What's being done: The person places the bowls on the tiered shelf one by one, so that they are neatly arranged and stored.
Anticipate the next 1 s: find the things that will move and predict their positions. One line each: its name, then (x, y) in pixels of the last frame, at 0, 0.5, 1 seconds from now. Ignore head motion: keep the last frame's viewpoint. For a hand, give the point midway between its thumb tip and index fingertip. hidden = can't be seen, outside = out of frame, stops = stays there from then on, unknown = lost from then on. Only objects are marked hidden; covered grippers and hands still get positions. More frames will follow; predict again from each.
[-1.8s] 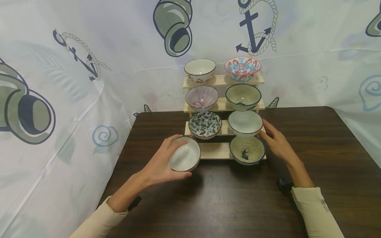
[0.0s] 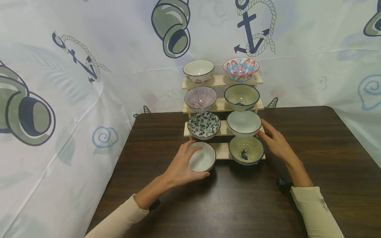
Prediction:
white ceramic bowl with dark rim: (201, 158) (203, 154) (205, 152)
left hand: (201, 161) (203, 158) (205, 155)

